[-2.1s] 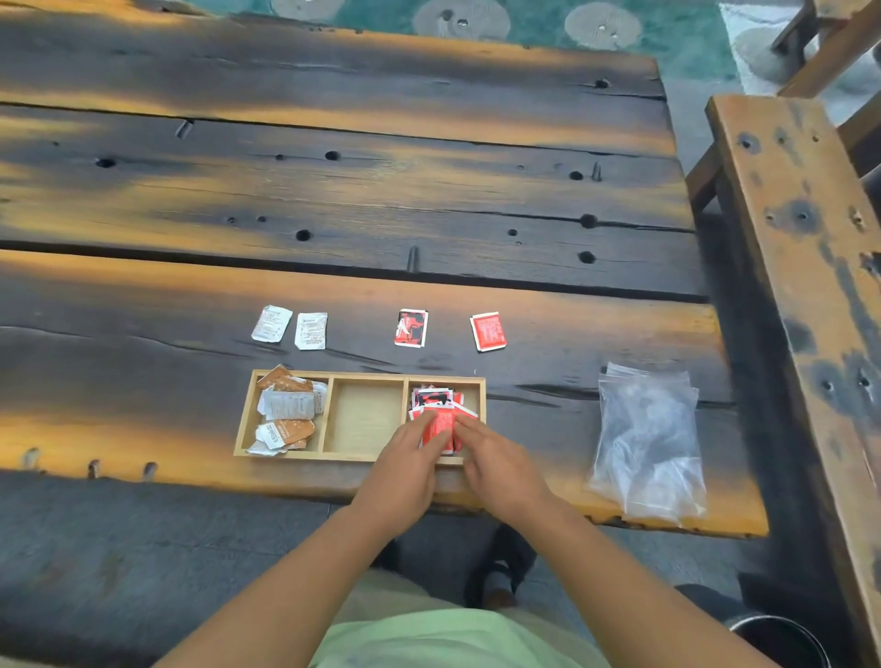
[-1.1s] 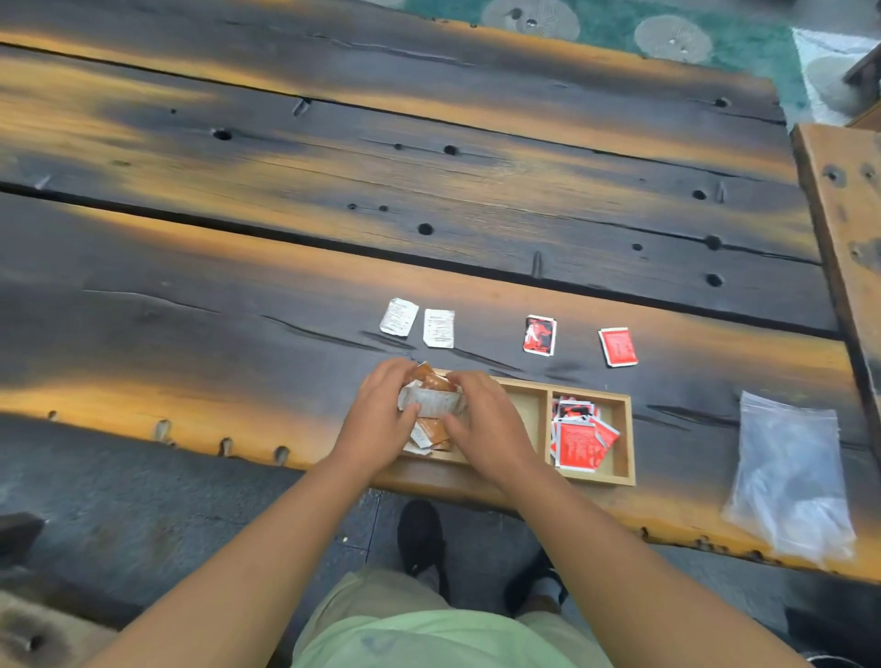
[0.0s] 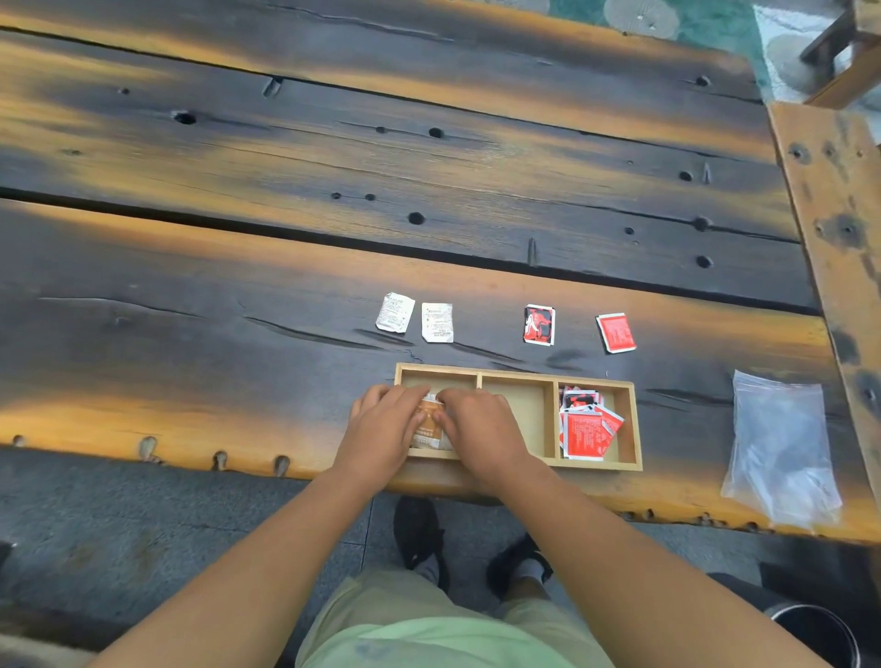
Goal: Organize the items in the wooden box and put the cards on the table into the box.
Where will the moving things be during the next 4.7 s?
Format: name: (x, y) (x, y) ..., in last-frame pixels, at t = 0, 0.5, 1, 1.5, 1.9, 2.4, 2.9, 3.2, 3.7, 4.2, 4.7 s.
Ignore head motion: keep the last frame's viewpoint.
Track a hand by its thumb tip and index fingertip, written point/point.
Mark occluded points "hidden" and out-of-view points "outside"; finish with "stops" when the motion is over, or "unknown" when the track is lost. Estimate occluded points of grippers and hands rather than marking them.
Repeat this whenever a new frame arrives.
white sachet: (395, 313) (395, 313) (395, 313) (395, 313) (395, 313) (393, 324) (411, 348) (438, 397) (439, 429) (425, 437) (425, 437)
left hand: (421, 412)/(427, 388) (425, 415)/(429, 391) (431, 420)/(429, 391) (425, 411)/(425, 387) (384, 340)/(385, 334) (395, 328)/(375, 319) (402, 342)/(397, 337) (430, 389)/(424, 382) (432, 414)/(433, 395) (433, 345)/(432, 351) (444, 332)/(416, 326)
right hand: (437, 409)/(440, 403) (435, 408)/(441, 393) (441, 427)/(441, 390) (447, 399)/(444, 375) (427, 316)/(422, 310) (397, 314)/(398, 304) (421, 336)/(424, 334) (448, 386)/(458, 387) (452, 415)/(466, 407) (460, 340)/(463, 342) (440, 316)/(444, 305)

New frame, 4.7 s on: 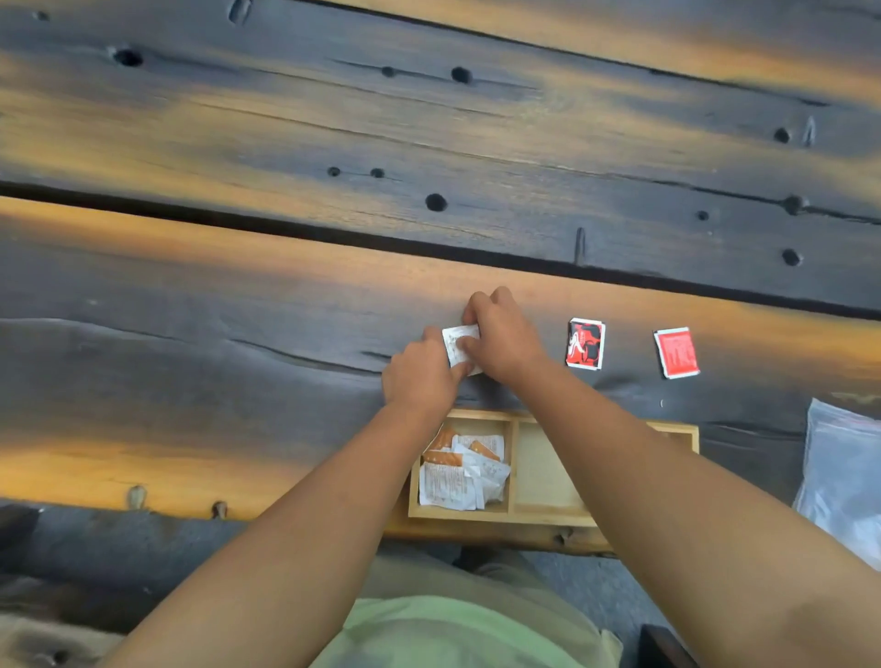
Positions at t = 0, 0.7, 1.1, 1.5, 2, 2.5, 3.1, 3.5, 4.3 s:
white sachet: (463, 348) (476, 366) (464, 444) (458, 499) (458, 487) stops
red and black sachet: (585, 344) (585, 344) (585, 344) (585, 344) (585, 344) (585, 344) (580, 349) (589, 368) (637, 485)
left hand: (469, 358)/(436, 349) (471, 366)/(461, 378) (461, 442)/(444, 451) (457, 491)/(446, 472) (451, 478)/(443, 451) (493, 423)/(488, 419) (590, 360)/(563, 351) (591, 373)/(575, 367) (625, 479)/(626, 474)
right hand: (465, 337)/(469, 322) (506, 363)/(497, 364) (484, 441)/(496, 453) (477, 495)/(491, 504) (475, 481)/(490, 475) (558, 429)/(569, 429) (582, 343)/(590, 319) (599, 359)/(610, 349) (651, 488)/(674, 490)

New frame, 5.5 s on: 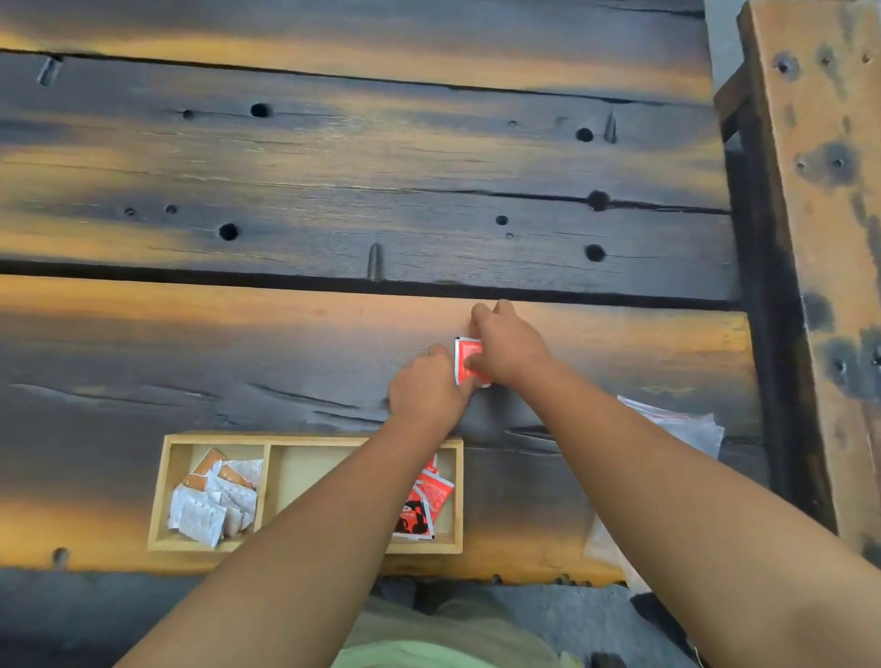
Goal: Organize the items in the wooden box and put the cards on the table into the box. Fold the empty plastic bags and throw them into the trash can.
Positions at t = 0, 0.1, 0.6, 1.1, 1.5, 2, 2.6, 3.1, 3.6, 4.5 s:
red sachet: (472, 361) (471, 357) (448, 382) (408, 509) (405, 515) (394, 518) (394, 518) hidden hidden hidden
bunch of clear plastic bags: (674, 441) (674, 441) (674, 441) (674, 441) (674, 441) (674, 441) (655, 498) (697, 395) outside outside
left hand: (476, 371)/(441, 362) (473, 371)/(441, 364) (437, 380)/(424, 372) (399, 504)/(381, 503) (394, 507)/(386, 488) (585, 512)/(570, 507) (630, 481)/(622, 493) (680, 366)/(656, 394) outside outside
right hand: (472, 361)/(478, 332) (473, 356)/(479, 336) (450, 379)/(459, 379) (423, 508)/(435, 503) (422, 521)/(439, 515) (662, 497)/(664, 491) (700, 483)/(701, 500) (796, 387)/(791, 421) outside outside

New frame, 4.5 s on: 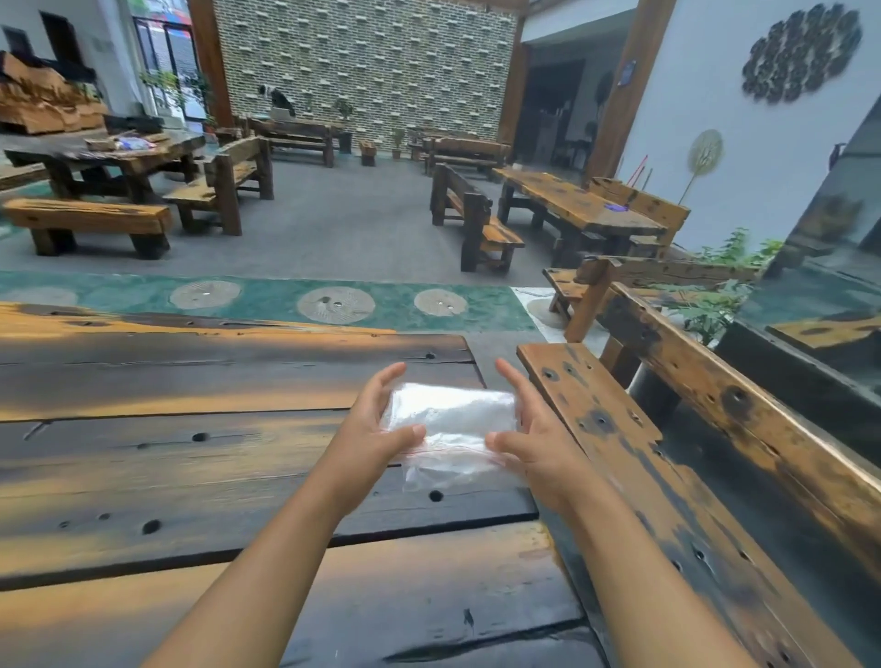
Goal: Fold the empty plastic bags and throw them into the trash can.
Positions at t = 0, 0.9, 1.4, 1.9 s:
bunch of clear plastic bags: (452, 432) outside outside outside
left hand: (427, 430)/(410, 367) outside outside outside
right hand: (489, 443)/(492, 366) outside outside outside

